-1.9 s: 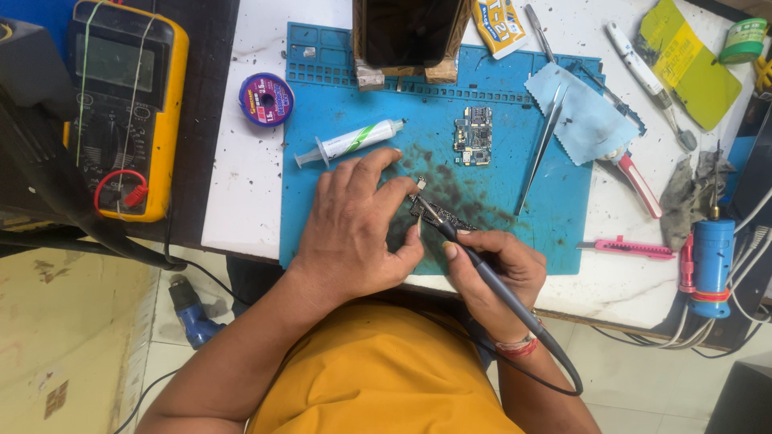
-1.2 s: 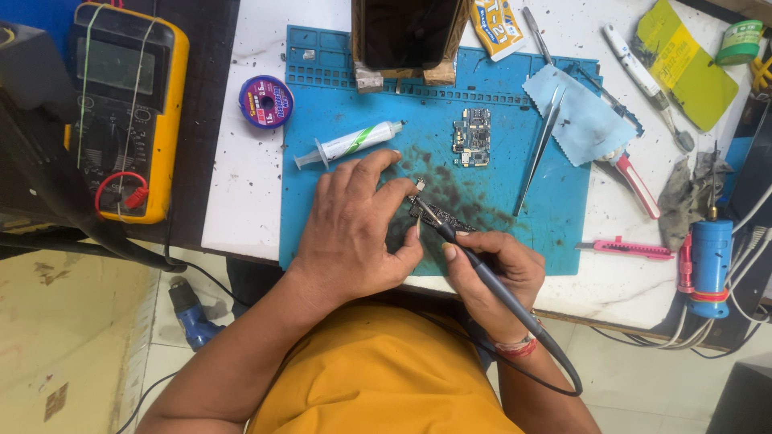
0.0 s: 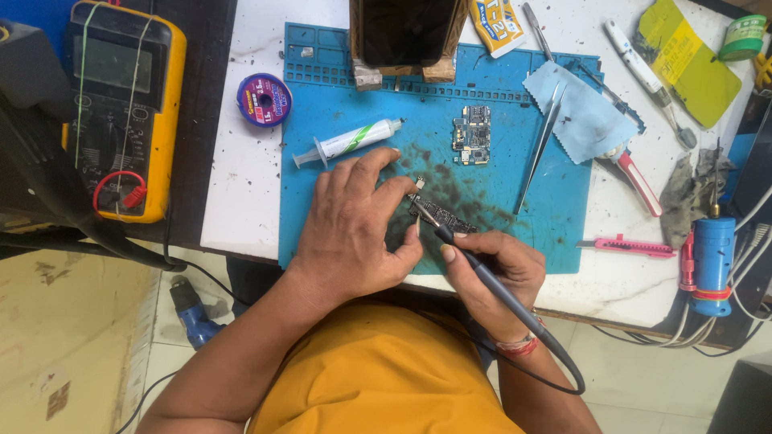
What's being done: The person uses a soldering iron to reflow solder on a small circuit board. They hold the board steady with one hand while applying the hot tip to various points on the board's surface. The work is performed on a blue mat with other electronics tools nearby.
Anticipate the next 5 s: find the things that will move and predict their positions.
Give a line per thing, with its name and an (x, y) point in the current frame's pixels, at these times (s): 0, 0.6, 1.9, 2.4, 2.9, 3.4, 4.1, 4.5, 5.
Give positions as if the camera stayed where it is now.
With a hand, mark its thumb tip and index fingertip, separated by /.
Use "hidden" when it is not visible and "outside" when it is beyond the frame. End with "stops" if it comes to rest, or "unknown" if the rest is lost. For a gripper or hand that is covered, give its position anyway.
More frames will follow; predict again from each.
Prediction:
dark grey soldering iron: (490, 280) (490, 280) (525, 274) (516, 279) (495, 285) stops
long narrow black circuit board: (444, 217) (444, 217) (418, 187) (415, 172) stops
left hand: (414, 233)/(408, 186) (413, 233)/(409, 186) (414, 252)/(428, 211) (416, 232)/(415, 211) stops
right hand: (450, 246)/(460, 239) (451, 249)/(459, 240) (505, 247)/(514, 222) (490, 249)/(502, 236) (459, 248)/(470, 242) stops

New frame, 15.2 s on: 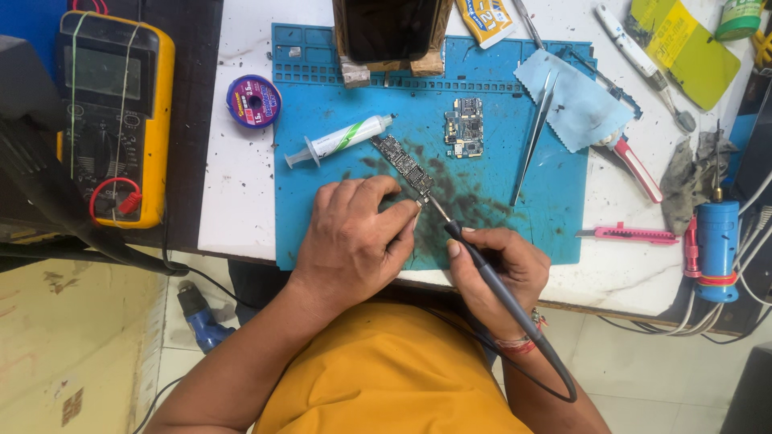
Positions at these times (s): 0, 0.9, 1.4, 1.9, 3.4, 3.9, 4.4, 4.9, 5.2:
long narrow black circuit board: (403, 165) (404, 164) (404, 164) (404, 166) (407, 171) (409, 187) (409, 183) (407, 176) (406, 173)
left hand: (411, 226)/(411, 207) (411, 225)/(411, 206) (411, 226)/(411, 207) (411, 224)/(410, 207) (414, 231)/(412, 208) (418, 243)/(412, 216) (418, 241)/(414, 217) (417, 235)/(411, 214) (415, 233)/(411, 211)

